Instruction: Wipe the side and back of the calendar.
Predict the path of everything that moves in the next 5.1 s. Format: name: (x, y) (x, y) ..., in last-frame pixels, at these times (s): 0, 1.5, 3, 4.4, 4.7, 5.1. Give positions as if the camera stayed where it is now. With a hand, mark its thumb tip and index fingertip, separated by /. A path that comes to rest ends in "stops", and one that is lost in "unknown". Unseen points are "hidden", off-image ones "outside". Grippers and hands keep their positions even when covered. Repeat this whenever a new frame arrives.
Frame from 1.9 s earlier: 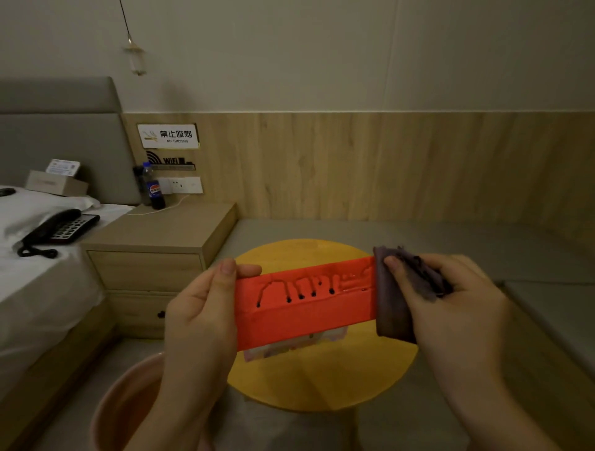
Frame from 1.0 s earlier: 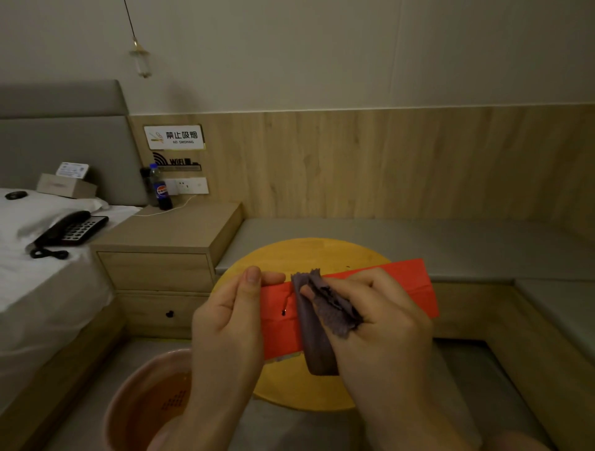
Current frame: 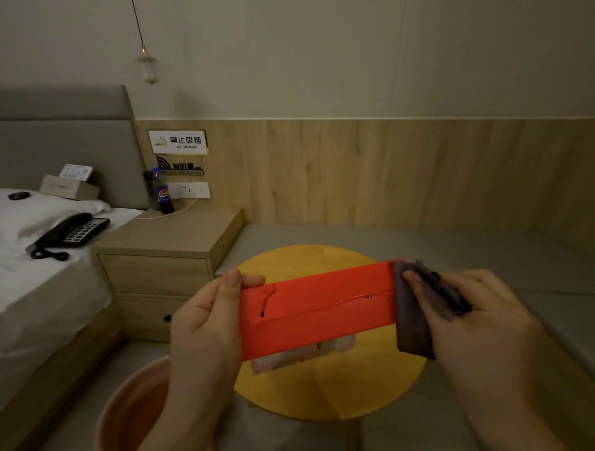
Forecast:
red desk calendar: (321, 310) (324, 316) (353, 304) (333, 308) (341, 321) (335, 267)
purple-gray cloth: (418, 307) (359, 321) (300, 345) (443, 303) (460, 312) (456, 341)
left hand: (226, 273)/(256, 279) (233, 277)/(264, 283) (248, 276)/(277, 278) (224, 275)/(256, 273) (244, 279)/(271, 284) (247, 290)/(262, 270)
right hand: (415, 276)/(420, 281) (354, 292)/(356, 286) (289, 312)/(294, 312) (436, 266)/(438, 268) (426, 264)/(413, 288) (425, 304)/(422, 306)

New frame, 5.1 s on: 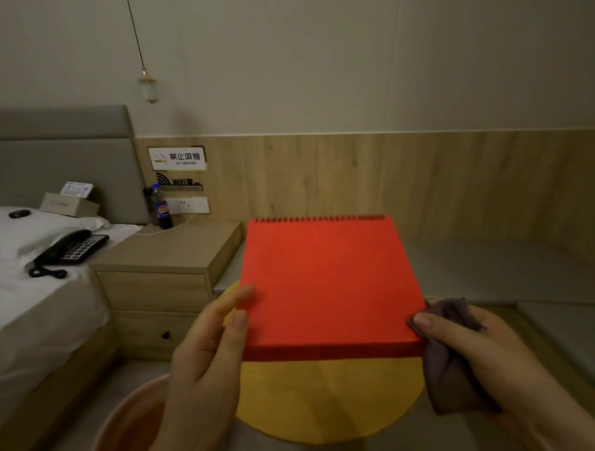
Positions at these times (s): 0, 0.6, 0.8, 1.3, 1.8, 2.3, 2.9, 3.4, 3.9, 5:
red desk calendar: (327, 286) (335, 286) (325, 288) (314, 291) (328, 308) (330, 290) (309, 268) (324, 284) (351, 273) (343, 259)
purple-gray cloth: (451, 361) (447, 387) (442, 363) (443, 321) (434, 316) (381, 355) (407, 318) (429, 276) (458, 271) (472, 260)
left hand: (239, 312)/(254, 291) (242, 280)/(263, 288) (236, 285)/(258, 296) (219, 290)/(235, 297) (239, 289)/(256, 292) (317, 204)/(309, 261) (304, 224)/(297, 242) (322, 223)/(321, 232) (266, 221)/(258, 227) (263, 244)/(285, 253)
right hand: (419, 323)/(417, 324) (419, 364)/(412, 338) (423, 313)/(418, 312) (426, 262)/(403, 269) (410, 263)/(404, 277) (377, 310)/(379, 319) (406, 256)/(387, 265) (384, 236)/(376, 239) (436, 212)/(425, 228) (475, 201)/(477, 205)

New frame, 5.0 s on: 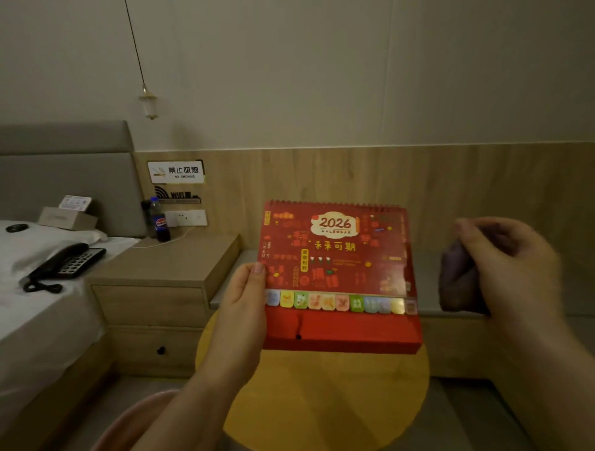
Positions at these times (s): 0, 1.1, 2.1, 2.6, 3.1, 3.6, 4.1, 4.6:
red desk calendar: (337, 276) (330, 265) (314, 265) (312, 262) (338, 261) (318, 272) (326, 279) (349, 293)
purple-gray cloth: (463, 277) (336, 339) (394, 319) (404, 317) (313, 351) (396, 337) (442, 318) (442, 328)
left hand: (257, 261)/(279, 271) (264, 266)/(280, 269) (243, 266)/(262, 272) (242, 265)/(261, 271) (270, 272)/(287, 276) (250, 275)/(269, 279) (251, 279)/(269, 283) (281, 287)/(298, 284)
right hand: (464, 219)/(467, 222) (329, 310)/(333, 304) (391, 294)/(396, 287) (401, 291)/(405, 285) (305, 322)/(308, 314) (389, 314)/(394, 305) (420, 260)/(409, 264) (411, 275)/(408, 281)

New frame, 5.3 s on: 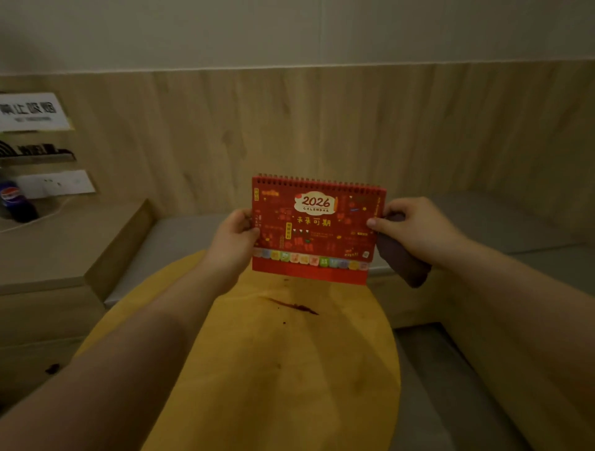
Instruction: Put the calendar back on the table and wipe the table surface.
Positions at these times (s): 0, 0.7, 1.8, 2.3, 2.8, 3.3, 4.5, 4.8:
red desk calendar: (314, 230) (312, 240) stops
purple-gray cloth: (402, 256) (375, 257) (342, 304) (329, 297) (281, 288) (284, 297) (261, 291) (263, 334)
left hand: (251, 230)/(265, 217) (266, 238)/(274, 228) (334, 289)/(336, 298) (286, 301)/(286, 292) (207, 368)/(207, 335) (203, 365)/(194, 389) (200, 361)/(192, 389) (206, 373)/(209, 340)
right hand: (367, 218)/(371, 225) (351, 230)/(353, 238) (335, 266)/(335, 270) (334, 283)/(329, 275) (294, 291)/(279, 281) (295, 302)/(273, 290) (270, 296)/(251, 283) (277, 345)/(251, 330)

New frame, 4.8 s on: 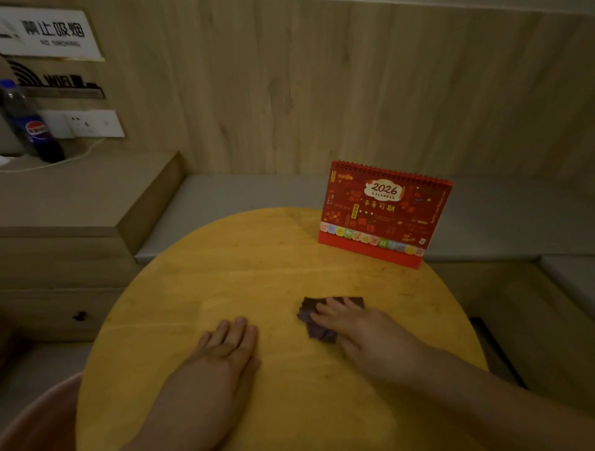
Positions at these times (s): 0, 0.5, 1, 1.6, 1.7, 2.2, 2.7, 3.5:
purple-gray cloth: (324, 316) (336, 417) (299, 304) (314, 307) (303, 306) (173, 292) (174, 327) (163, 326)
left hand: (260, 354)/(259, 315) (258, 354)/(259, 314) (254, 350)/(259, 321) (288, 283)/(286, 283) (278, 280)/(270, 272) (134, 280)/(146, 278) (143, 309)/(148, 312) (187, 346)/(190, 308)
right hand: (341, 332)/(309, 310) (342, 416)/(320, 374) (309, 303)/(295, 279) (331, 285)/(333, 282) (324, 284)/(325, 281) (206, 268)/(207, 269) (198, 308)/(205, 312) (198, 344)/(193, 304)

